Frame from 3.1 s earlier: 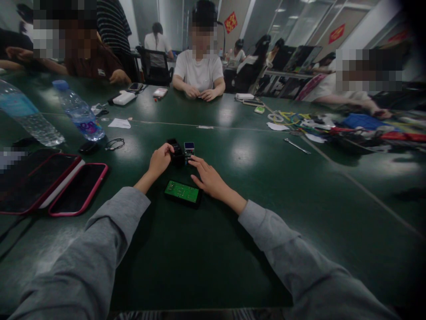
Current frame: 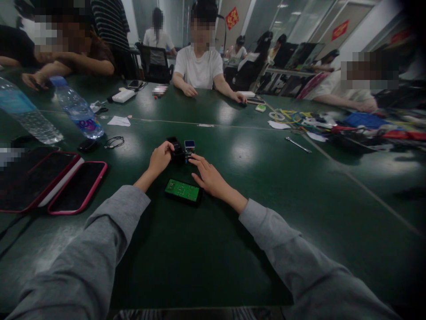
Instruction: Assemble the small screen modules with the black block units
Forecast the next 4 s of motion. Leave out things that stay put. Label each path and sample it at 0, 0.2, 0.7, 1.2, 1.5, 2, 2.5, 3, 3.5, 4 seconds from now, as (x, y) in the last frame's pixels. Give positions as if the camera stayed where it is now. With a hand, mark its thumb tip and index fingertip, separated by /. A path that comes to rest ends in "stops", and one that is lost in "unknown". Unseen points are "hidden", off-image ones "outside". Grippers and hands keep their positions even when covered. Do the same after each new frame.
left hand: (168, 153)/(173, 151) (168, 153)/(173, 151) (168, 153)/(173, 151) (168, 153)/(173, 151) (167, 153)/(173, 151) (168, 153)/(173, 151) (167, 153)/(173, 150) (168, 153)/(173, 151) (167, 151)/(172, 150) (172, 144)/(176, 144)
right hand: (194, 174)/(188, 160) (194, 175)/(188, 160) (194, 174)/(188, 160) (194, 174)/(188, 160) (194, 174)/(188, 160) (194, 175)/(188, 160) (194, 174)/(188, 160) (194, 174)/(188, 160) (193, 174)/(191, 162) (198, 169)/(197, 165)

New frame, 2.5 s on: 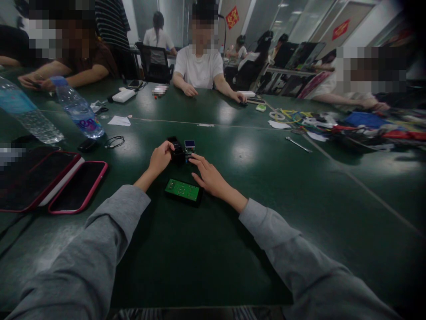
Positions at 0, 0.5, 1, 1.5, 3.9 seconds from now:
small screen module: (190, 150) (190, 150) (192, 151) (196, 154) outside
black block housing: (177, 149) (177, 149) (177, 148) (176, 149) (175, 161)
left hand: (168, 153)/(173, 150) (168, 153)/(173, 150) (167, 151)/(173, 150) (172, 144)/(176, 144) (165, 154)/(166, 150)
right hand: (194, 174)/(188, 160) (194, 174)/(188, 160) (193, 174)/(192, 162) (198, 168)/(198, 164) (239, 178)/(237, 163)

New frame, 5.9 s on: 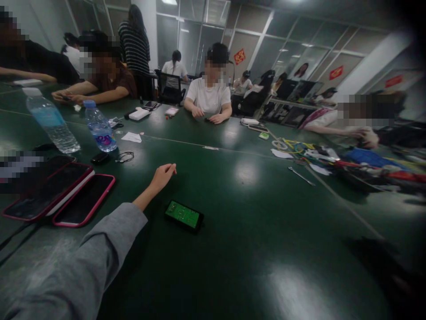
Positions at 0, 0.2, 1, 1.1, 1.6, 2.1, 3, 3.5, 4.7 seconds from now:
black block unit with green circuit board: (184, 216) (184, 216) (181, 214) (182, 215) (204, 188) (215, 181) (214, 176) (208, 176) (232, 177)
black block housing: hidden hidden (175, 175) (174, 173) (167, 171) (174, 175) stops
left hand: (176, 164)/(175, 174) (176, 165)/(176, 174) (172, 164)/(171, 158) (170, 163)/(169, 158) (162, 162)/(160, 157) (173, 165)/(173, 159) (175, 167)/(176, 161) stops

